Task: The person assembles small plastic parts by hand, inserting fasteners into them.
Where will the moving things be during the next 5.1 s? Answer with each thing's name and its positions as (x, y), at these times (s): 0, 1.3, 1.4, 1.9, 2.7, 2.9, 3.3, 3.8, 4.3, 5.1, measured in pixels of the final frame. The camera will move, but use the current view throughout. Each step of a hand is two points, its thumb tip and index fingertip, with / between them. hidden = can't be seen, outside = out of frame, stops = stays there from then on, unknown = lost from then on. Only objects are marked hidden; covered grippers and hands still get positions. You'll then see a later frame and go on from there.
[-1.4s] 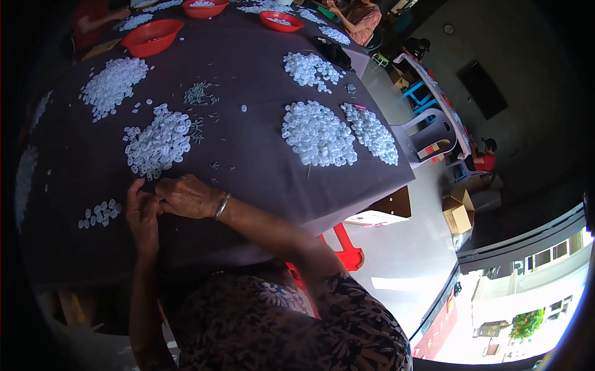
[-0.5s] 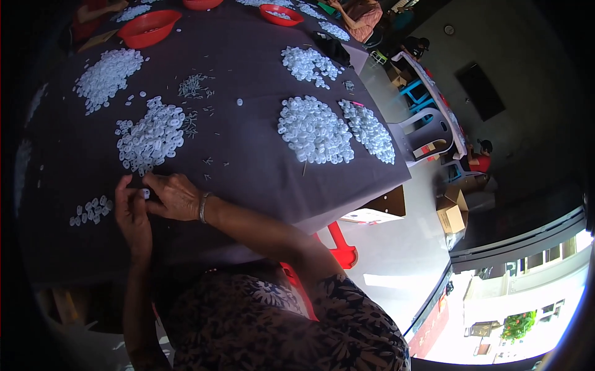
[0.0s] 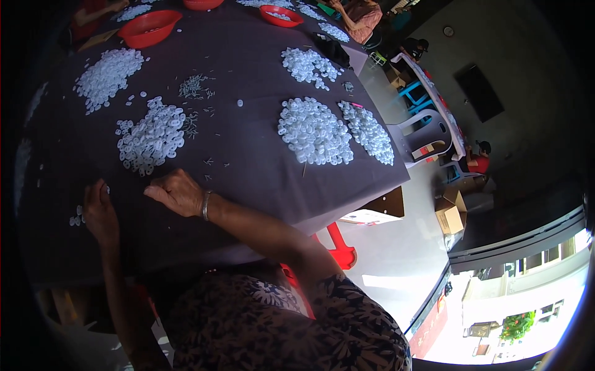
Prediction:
small bunch of white plastic parts: (78, 216) (78, 216) (78, 216) (78, 221) (94, 291) (100, 305) hidden hidden hidden hidden
left hand: (100, 188)/(99, 182) (130, 185)/(128, 176) (151, 187)/(151, 178) (112, 183)/(111, 177) (59, 260)/(59, 262) (57, 283)/(58, 285) (85, 209)/(82, 209) (122, 179)/(123, 175) (114, 179)/(126, 195) (155, 192)/(144, 172)
right hand: (148, 190)/(164, 196) (162, 163)/(175, 183) (168, 159)/(181, 180) (156, 166)/(172, 182) (155, 173)/(165, 181) (153, 178)/(167, 183) (171, 157)/(161, 148) (169, 166)/(156, 159) (167, 171)/(162, 167) (160, 181)/(161, 176)

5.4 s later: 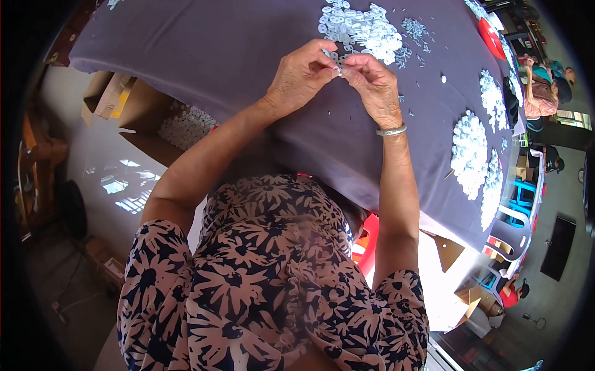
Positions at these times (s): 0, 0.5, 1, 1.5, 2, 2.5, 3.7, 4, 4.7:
left hand: (334, 69)/(336, 51) (334, 70)/(335, 48) (326, 72)/(333, 50) (328, 70)/(332, 49) (327, 70)/(331, 49) (334, 68)/(338, 49) (333, 65)/(332, 63) (333, 64)/(332, 45) (326, 63)/(322, 63)
right hand: (344, 69)/(344, 68) (343, 72)/(341, 69) (334, 70)/(332, 66) (438, 79)/(438, 78) (409, 84)/(415, 83) (355, 55)/(352, 51) (342, 60)/(341, 56) (340, 61)/(338, 58) (344, 57)/(343, 56)

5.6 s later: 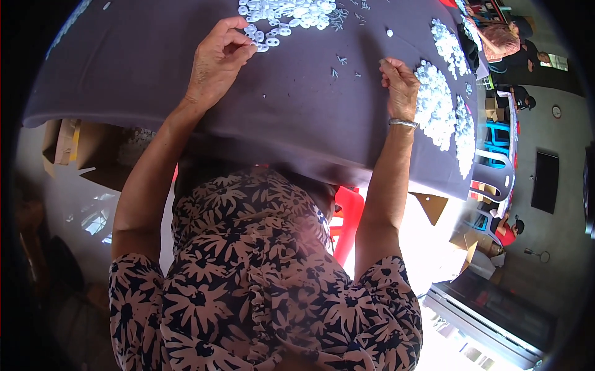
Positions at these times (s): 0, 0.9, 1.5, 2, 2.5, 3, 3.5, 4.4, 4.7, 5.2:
white oval plastic cap: (390, 32) (387, 42) (269, 28) (261, 35) (260, 36) (263, 33) (254, 40) (257, 43) (258, 44) (259, 53)
left hand: (254, 47)/(250, 30) (256, 48)/(253, 45) (258, 48)/(256, 33) (259, 48)/(259, 39) (258, 50)/(258, 48) (258, 48)/(258, 45) (257, 46)/(251, 29) (251, 37)/(256, 33) (255, 43)/(257, 40) (256, 47)/(262, 36)
right hand: (383, 61)/(383, 61) (389, 39)/(389, 34) (275, 30)/(274, 22) (273, 30)/(269, 26) (273, 31)/(269, 26) (272, 31)/(270, 25) (263, 38)/(262, 33) (263, 52)/(260, 35) (261, 52)/(259, 36) (250, 64)/(259, 44)

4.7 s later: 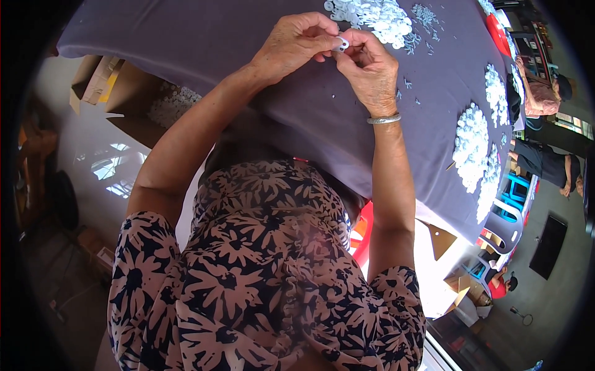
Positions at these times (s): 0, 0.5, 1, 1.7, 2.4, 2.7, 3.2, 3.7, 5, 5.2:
white oval plastic cap: (343, 44) (342, 53) (341, 53) hidden hidden (246, 15) stops
left hand: (338, 41)/(339, 39) (338, 46)/(345, 37) (337, 47)/(350, 36) (329, 46)/(345, 36) outside (334, 42)/(337, 37) (344, 56)/(346, 51) (346, 55)/(350, 40) (324, 32)/(334, 21) (329, 38)/(334, 26)
right hand: (338, 51)/(342, 36) (326, 60)/(340, 43) (328, 57)/(339, 43) (321, 57)/(333, 51) (425, 57)/(408, 88) (406, 92)/(409, 93) (389, 68)/(389, 67) (367, 52)/(363, 46) (378, 46)/(377, 45) (375, 47)/(377, 43)

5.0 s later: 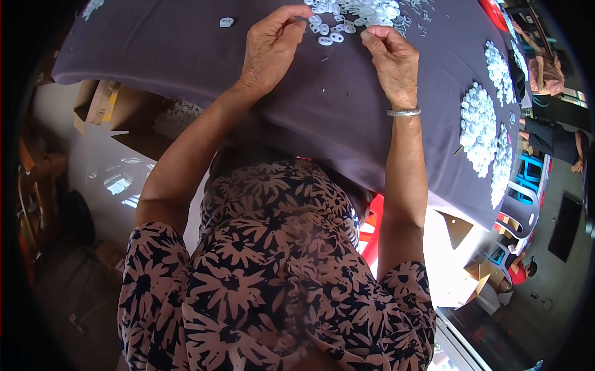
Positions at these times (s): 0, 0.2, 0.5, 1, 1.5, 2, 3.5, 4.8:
white oval plastic part: hidden hidden hidden (337, 38) (322, 30) (326, 32) (314, 22) (318, 35)
left hand: (305, 28)/(313, 14) (312, 32)/(316, 20) (308, 28)/(306, 12) (309, 23)/(309, 11) (322, 37)/(322, 2) (320, 37)/(325, 13) (309, 24)/(304, 3) (315, 37)/(310, 10)
right hand: (366, 33)/(364, 33) (363, 35)/(364, 31) (348, 27)/(348, 20) (338, 38)/(342, 30) (331, 23)/(328, 20) (335, 28)/(327, 25) (326, 32)/(326, 34) (323, 28)/(323, 21)

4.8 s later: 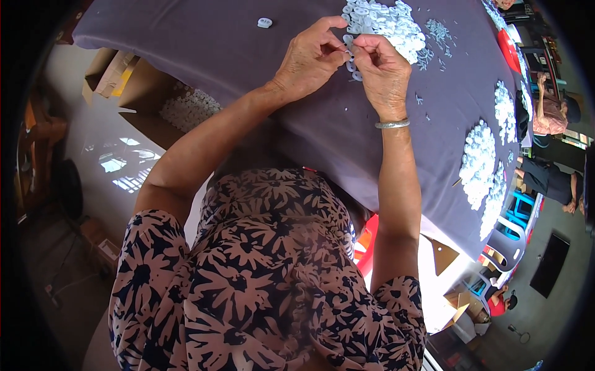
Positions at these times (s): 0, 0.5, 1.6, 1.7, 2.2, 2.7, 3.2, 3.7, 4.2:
white oval plastic cap: (358, 76) (358, 76) (368, 72) (365, 73) (382, 66) (389, 77) (381, 46) (368, 50) (364, 52)
left hand: (345, 55)/(346, 28) (344, 53)/(343, 23) (344, 47)/(345, 27) (345, 49)/(345, 29) (344, 57)/(344, 46) (341, 57)/(342, 34) (344, 56)/(347, 31) (349, 60)/(352, 37) (350, 61)/(354, 35)
right hand: (355, 48)/(356, 41) (364, 45)/(360, 37) (365, 75)/(368, 66) (367, 75)/(369, 68) (376, 71)/(379, 67) (378, 82)/(381, 76) (378, 52)/(374, 44) (370, 50)/(367, 43) (366, 53)/(364, 45)

